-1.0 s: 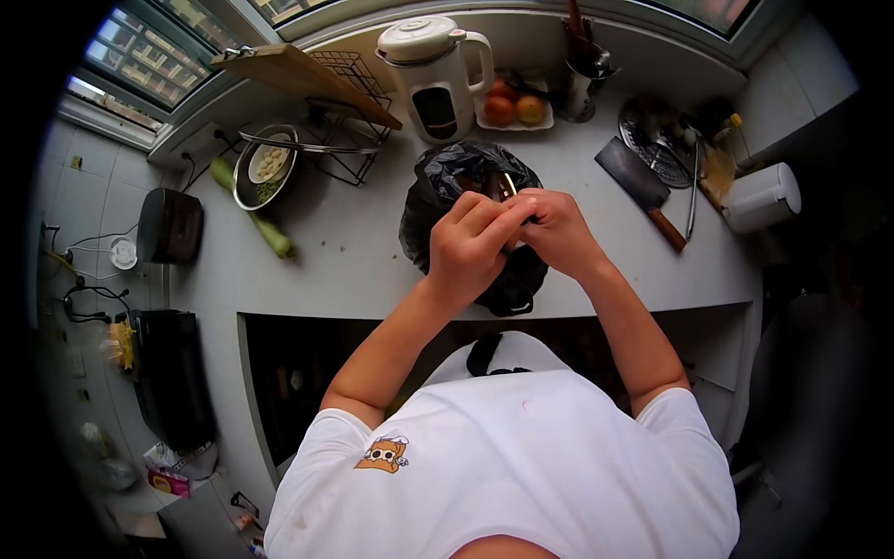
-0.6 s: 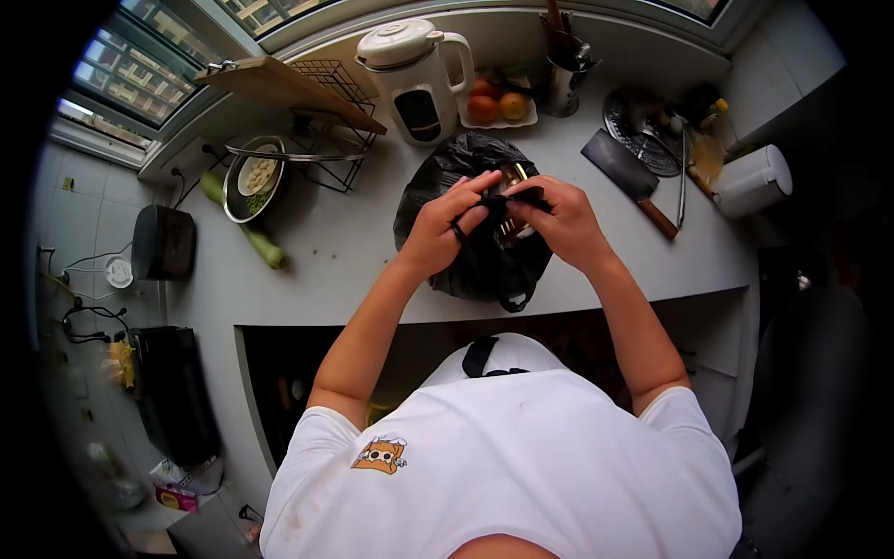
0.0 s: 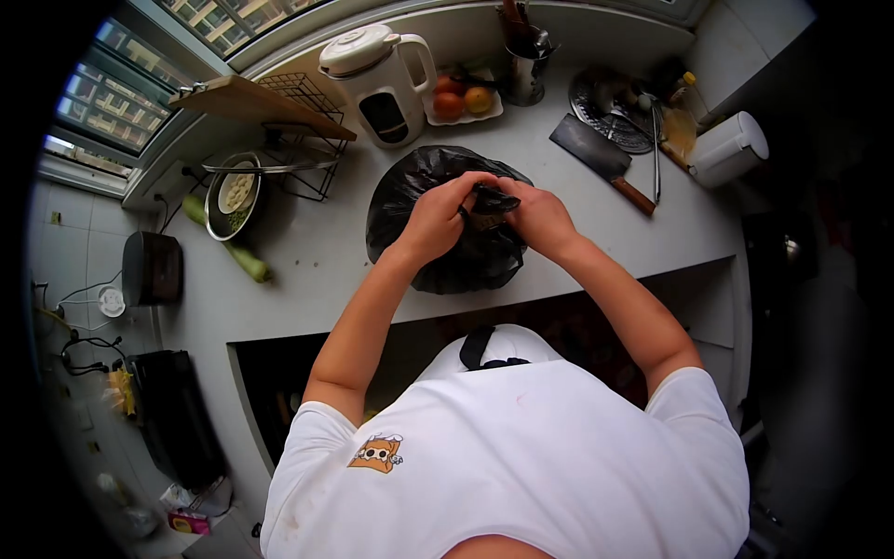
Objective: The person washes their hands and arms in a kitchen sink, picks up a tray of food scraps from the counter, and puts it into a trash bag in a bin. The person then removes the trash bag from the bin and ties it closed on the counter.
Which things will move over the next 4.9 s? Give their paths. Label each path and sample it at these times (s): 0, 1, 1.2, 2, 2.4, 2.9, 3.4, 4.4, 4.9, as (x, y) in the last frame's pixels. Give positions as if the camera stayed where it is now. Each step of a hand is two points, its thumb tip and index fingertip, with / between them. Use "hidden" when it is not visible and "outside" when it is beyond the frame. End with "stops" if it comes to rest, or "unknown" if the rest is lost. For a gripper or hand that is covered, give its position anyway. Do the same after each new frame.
black plastic trash bag: (450, 219) (451, 209) (456, 208) (463, 206) (461, 206) (458, 211) (446, 209) stops
left hand: (463, 200)/(484, 177) (503, 185)/(515, 158) (509, 199)/(517, 176) (488, 183)/(491, 136) (481, 176)/(487, 144) (466, 172)/(486, 168) (469, 203)/(482, 183) (436, 201)/(442, 184) (427, 197)/(423, 198)
right hand: (504, 204)/(502, 188) (505, 138)/(495, 111) (490, 149)/(478, 113) (504, 163)/(501, 140) (494, 158)/(497, 139) (494, 214)/(490, 217) (493, 175)/(484, 156) (494, 152)/(502, 144) (500, 151)/(516, 147)

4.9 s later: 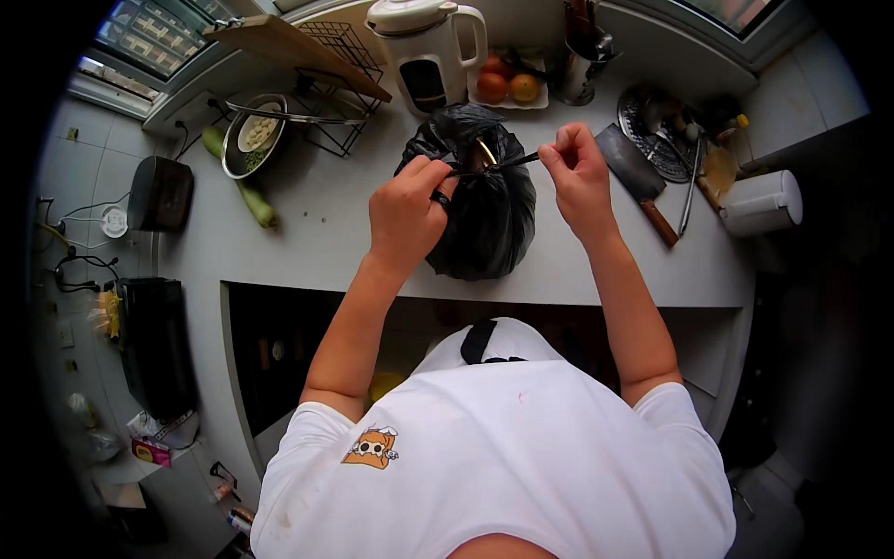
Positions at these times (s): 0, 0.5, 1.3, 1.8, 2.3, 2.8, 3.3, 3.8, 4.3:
black plastic trash bag: (471, 193) (474, 194) (478, 196) (479, 196) (474, 194) (472, 192) (469, 204) (397, 253) (319, 483)
left hand: (452, 182)/(447, 182) (475, 159)/(482, 167) (493, 171)/(481, 166) (473, 185)/(488, 183) (481, 169)/(480, 166) (480, 185)/(479, 184) (485, 170)/(477, 163) (337, 280)/(338, 298) (300, 515)/(309, 518)
right hand: (540, 150)/(558, 150) (531, 163)/(548, 162) (507, 183)/(511, 166) (513, 167)/(503, 139) (504, 168)/(496, 142) (508, 156)/(500, 149) (546, 166)/(542, 118) (585, 174)/(577, 144) (486, 270)/(483, 250)

